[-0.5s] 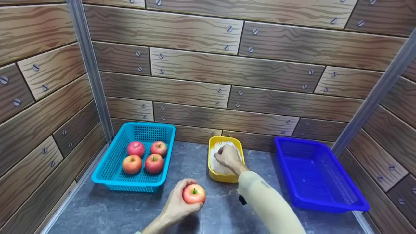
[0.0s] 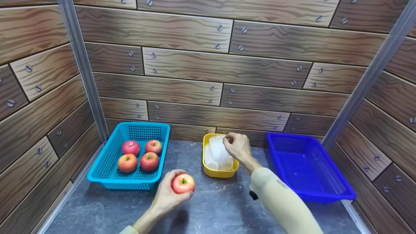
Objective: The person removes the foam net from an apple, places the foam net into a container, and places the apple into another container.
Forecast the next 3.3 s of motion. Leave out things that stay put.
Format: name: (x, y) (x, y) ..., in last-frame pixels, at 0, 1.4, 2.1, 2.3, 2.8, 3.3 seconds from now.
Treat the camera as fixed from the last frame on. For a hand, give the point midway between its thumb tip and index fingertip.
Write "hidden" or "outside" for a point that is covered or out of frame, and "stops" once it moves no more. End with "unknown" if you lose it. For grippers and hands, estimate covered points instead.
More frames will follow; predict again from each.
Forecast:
red-yellow apple: (183, 184) (165, 172) (146, 161) (142, 163) (146, 171) hidden
left hand: (195, 183) (177, 171) (158, 161) (154, 165) (154, 174) unknown
right hand: (230, 142) (299, 190) stops

